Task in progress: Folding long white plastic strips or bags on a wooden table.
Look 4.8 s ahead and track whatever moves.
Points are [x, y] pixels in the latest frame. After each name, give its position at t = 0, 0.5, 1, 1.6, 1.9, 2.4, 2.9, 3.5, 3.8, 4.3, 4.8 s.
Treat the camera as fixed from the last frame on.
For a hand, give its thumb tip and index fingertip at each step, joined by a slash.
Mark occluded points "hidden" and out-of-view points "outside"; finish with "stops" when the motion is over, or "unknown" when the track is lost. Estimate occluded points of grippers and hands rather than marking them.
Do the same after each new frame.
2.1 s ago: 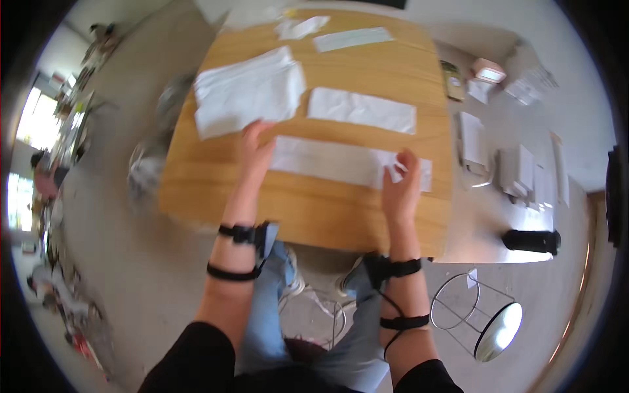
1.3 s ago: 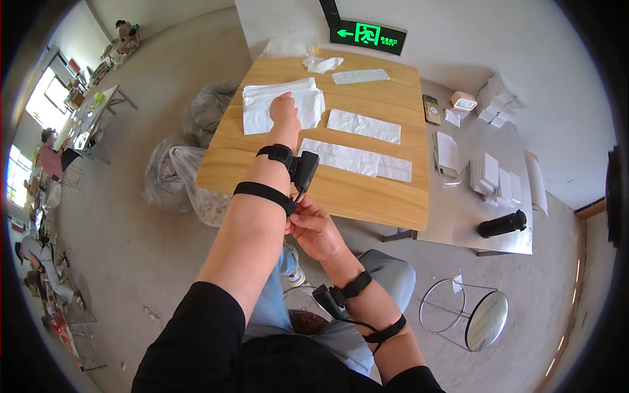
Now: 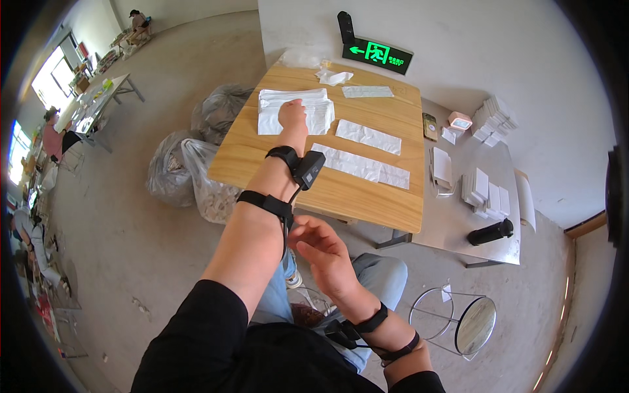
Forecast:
left hand: [301, 105]/[303, 100] [279, 105]/[282, 101] [311, 153]/[310, 149] [345, 169]/[345, 158] [335, 171]/[329, 154] unknown
right hand: [297, 244]/[301, 216] [273, 284]/[263, 284] [350, 210]/[349, 209] [382, 183]/[385, 183] [383, 183]/[386, 181] [382, 183]/[385, 180] [382, 182]/[383, 180] [383, 182]/[383, 181] [376, 185]/[379, 182] [381, 183]/[382, 180] [378, 182]/[382, 176]

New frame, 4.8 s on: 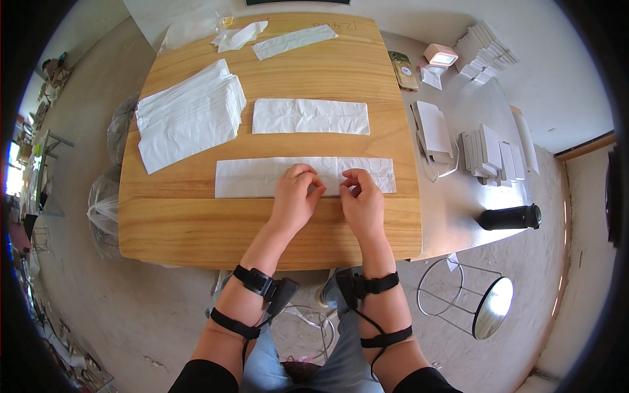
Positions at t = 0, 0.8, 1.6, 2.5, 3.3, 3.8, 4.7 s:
white plastic strip: [270, 177] [270, 177] [272, 176] [270, 176] [294, 177] [298, 176] [237, 180]
left hand: [321, 189]/[317, 185] [322, 188]/[318, 186] [319, 188]/[315, 181] [313, 184]/[312, 177] [278, 178]/[276, 152] [293, 184]/[290, 161] [334, 206]/[335, 180]
right hand: [343, 187]/[346, 176] [347, 186]/[349, 175] [329, 187]/[343, 172] [326, 185]/[341, 173] [334, 185]/[345, 173] [335, 184]/[346, 174] [377, 176]/[384, 170]

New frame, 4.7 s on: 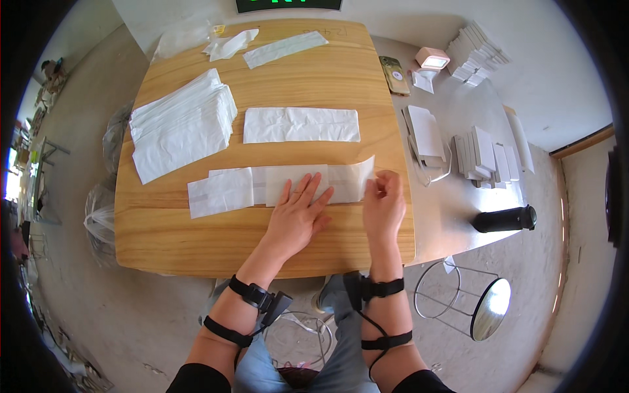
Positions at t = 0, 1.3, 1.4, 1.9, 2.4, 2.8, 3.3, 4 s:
white plastic strip: [351, 182] [315, 191] [316, 191] [311, 190] [298, 186] stops
white plastic strip: [261, 187] [261, 187] [261, 187] [261, 187] [261, 187] [261, 187] [261, 187] [230, 191]
left hand: [327, 214]/[328, 188] [291, 192]/[285, 166] [291, 196]/[287, 168] [286, 187]/[284, 169] [269, 175]/[268, 159] [273, 176]/[265, 156] [275, 180]/[268, 158] [203, 189]/[193, 191]
right hand: [370, 183]/[376, 177] [350, 187]/[345, 179] [350, 187]/[345, 179] [350, 186]/[345, 179] [323, 196]/[328, 170] [308, 204]/[323, 172] stops

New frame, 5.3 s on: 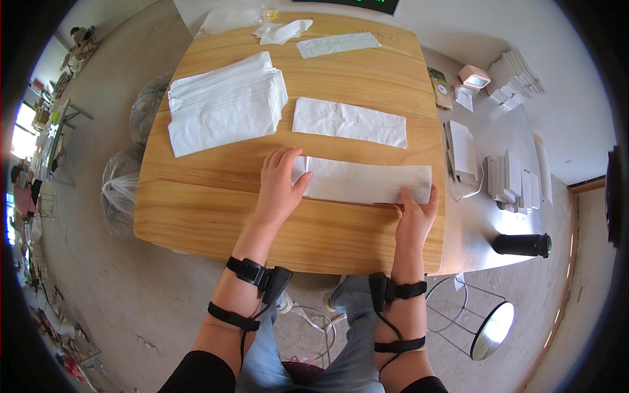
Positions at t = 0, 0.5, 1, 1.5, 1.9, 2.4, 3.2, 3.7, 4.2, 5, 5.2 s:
white plastic strip: [362, 182] [365, 182] [350, 182] stops
left hand: [306, 173]/[300, 151] [309, 177]/[303, 153] [308, 177]/[304, 158] [303, 173]/[299, 170] [279, 156]/[280, 154] [294, 157]/[295, 154] [309, 173]/[309, 163] [314, 185]/[315, 166] [319, 187]/[315, 159] [307, 120]/[301, 118] [305, 120]/[301, 118]
right hand: [404, 188]/[417, 181] [408, 190]/[421, 182] [356, 197]/[376, 169] unknown

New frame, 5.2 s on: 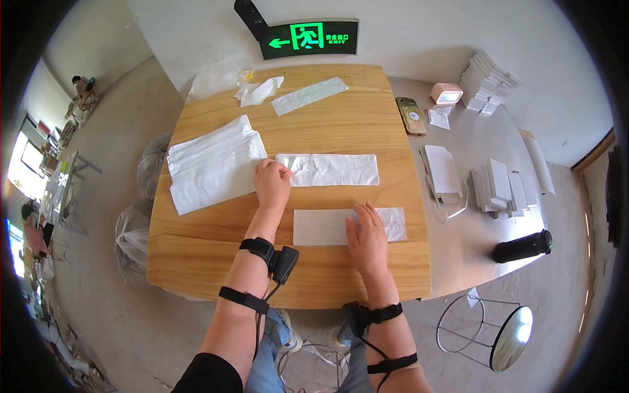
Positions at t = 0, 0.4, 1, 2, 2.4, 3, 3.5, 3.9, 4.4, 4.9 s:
white plastic strip: [329, 170] [332, 172] [330, 175] [303, 226] [304, 227] [282, 226] [275, 233] [287, 232] [264, 226] [265, 226]
left hand: [289, 173]/[285, 172] [290, 175]/[284, 167] [280, 167]/[276, 166] [251, 219]/[249, 208] [251, 225]/[247, 211] [326, 237]/[328, 224] [237, 203]/[241, 202] [274, 224]/[264, 203] [299, 227]/[296, 206] [305, 233]/[301, 213]

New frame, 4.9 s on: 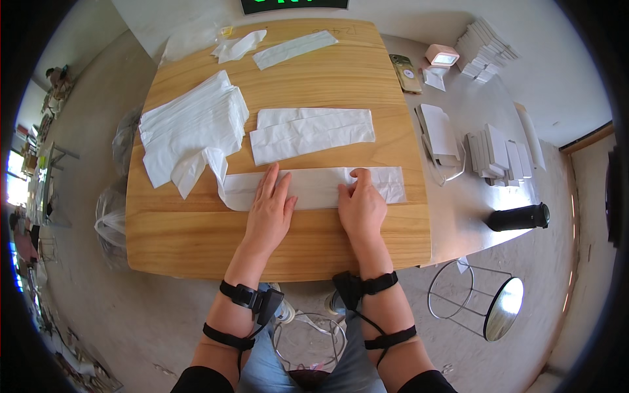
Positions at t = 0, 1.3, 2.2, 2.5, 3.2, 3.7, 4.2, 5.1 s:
white plastic strip: [389, 184] [374, 182] [311, 188] stops
white plastic strip: [248, 191] [237, 191] [237, 191] [237, 191] [237, 191] [237, 191] [242, 193] [234, 193]
left hand: [292, 196]/[287, 174] [344, 225]/[350, 194] [288, 181]/[274, 158] [284, 178]/[272, 156] [284, 179]/[272, 157] [312, 201]/[300, 168] [197, 168]/[198, 166] [212, 169]/[202, 166]
right hand: [343, 187]/[355, 176] [390, 180]/[400, 173] [331, 196]/[338, 173] [325, 204]/[340, 170] [318, 205]/[338, 169] [321, 204]/[341, 169] [327, 204]/[346, 166] [317, 197]/[333, 166]

